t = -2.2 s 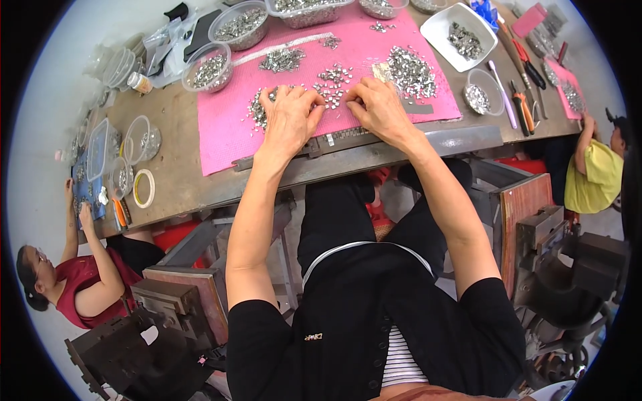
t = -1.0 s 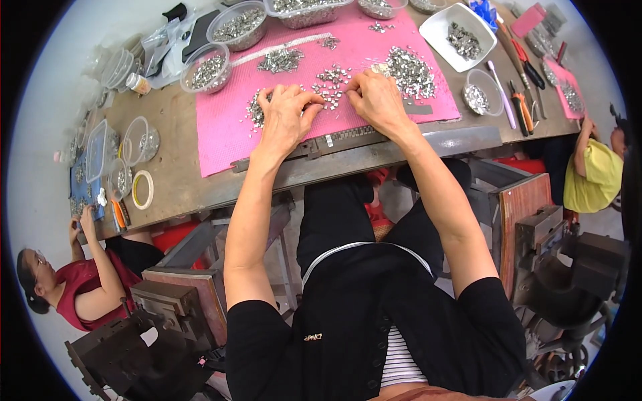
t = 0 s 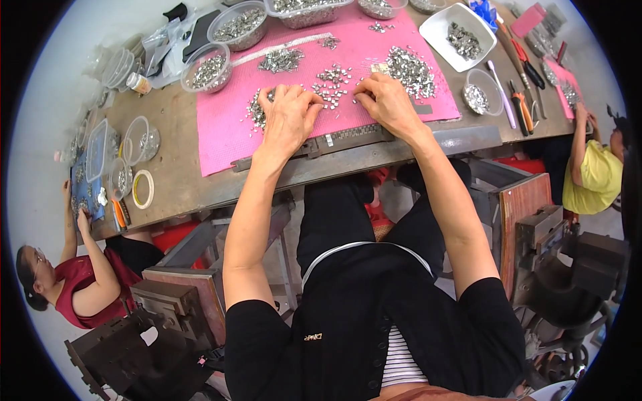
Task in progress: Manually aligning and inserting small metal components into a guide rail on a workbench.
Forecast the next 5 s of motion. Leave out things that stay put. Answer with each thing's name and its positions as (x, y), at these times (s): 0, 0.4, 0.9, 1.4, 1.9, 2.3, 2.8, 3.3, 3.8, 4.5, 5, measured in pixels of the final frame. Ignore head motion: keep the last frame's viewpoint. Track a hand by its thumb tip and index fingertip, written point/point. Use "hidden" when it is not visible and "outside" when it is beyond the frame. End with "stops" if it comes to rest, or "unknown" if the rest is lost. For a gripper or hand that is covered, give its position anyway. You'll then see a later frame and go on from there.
left hand: (318, 106)/(318, 102) (318, 107)/(317, 103) (320, 110)/(318, 106) (350, 123)/(348, 118) (363, 131)/(362, 126) (360, 130)/(360, 125) (333, 125)/(331, 121) (318, 111)/(316, 107) (305, 122)/(302, 119) (302, 130)/(300, 129) (303, 128)/(300, 128)
right hand: (358, 96)/(359, 90) (358, 97)/(357, 92) (358, 98)/(359, 93) (374, 103)/(377, 99) (377, 105)/(379, 100) (367, 105)/(371, 101) (377, 126)/(378, 124) (478, 92)/(480, 87) (476, 86)/(478, 84) (409, 115)/(407, 110) (406, 115)/(406, 109)

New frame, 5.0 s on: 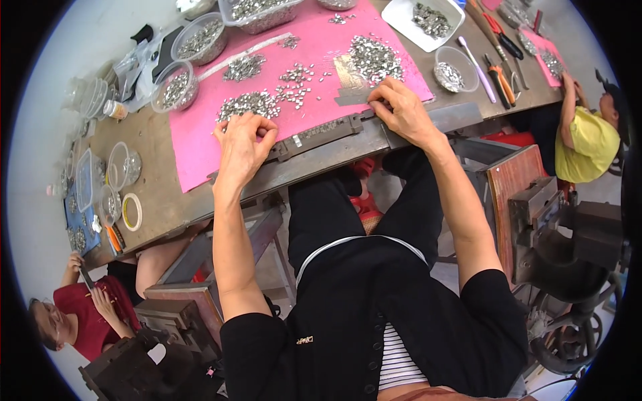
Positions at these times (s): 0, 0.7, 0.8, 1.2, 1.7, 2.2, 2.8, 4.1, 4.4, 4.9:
long flat metal slide bar: (214, 177) (214, 177) (214, 177) (214, 177) (214, 177) (214, 177) (237, 174) hidden hidden hidden
left hand: (273, 132)/(270, 132) (274, 130)/(270, 130) (276, 128)/(272, 126) (296, 108)/(293, 107) (297, 116)/(294, 111) (300, 142)/(296, 134) (224, 185)/(203, 170) (284, 67)/(287, 60) (281, 48)/(276, 46) (309, 106)/(307, 103)
right hand: (376, 104)/(375, 98) (352, 125)/(347, 119) (356, 130)/(350, 120) (362, 123)/(357, 118) (343, 122)/(347, 114) (348, 117)/(350, 112) (360, 101)/(360, 101) (308, 37)/(304, 36) (302, 44)/(304, 41) (333, 104)/(337, 98)

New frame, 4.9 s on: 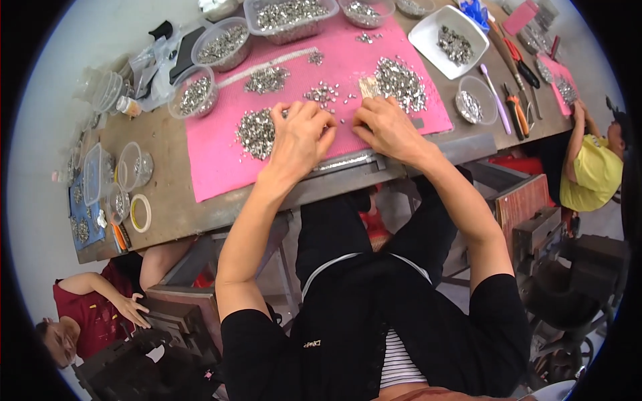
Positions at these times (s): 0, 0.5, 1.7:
dark metal guide rail: (343, 163) (343, 163) (361, 163)
left hand: (331, 129)/(330, 125) (333, 136)/(332, 133) (349, 157)/(348, 153)
right hand: (355, 128)/(359, 122) (358, 130)/(357, 124) (378, 147)/(373, 141)

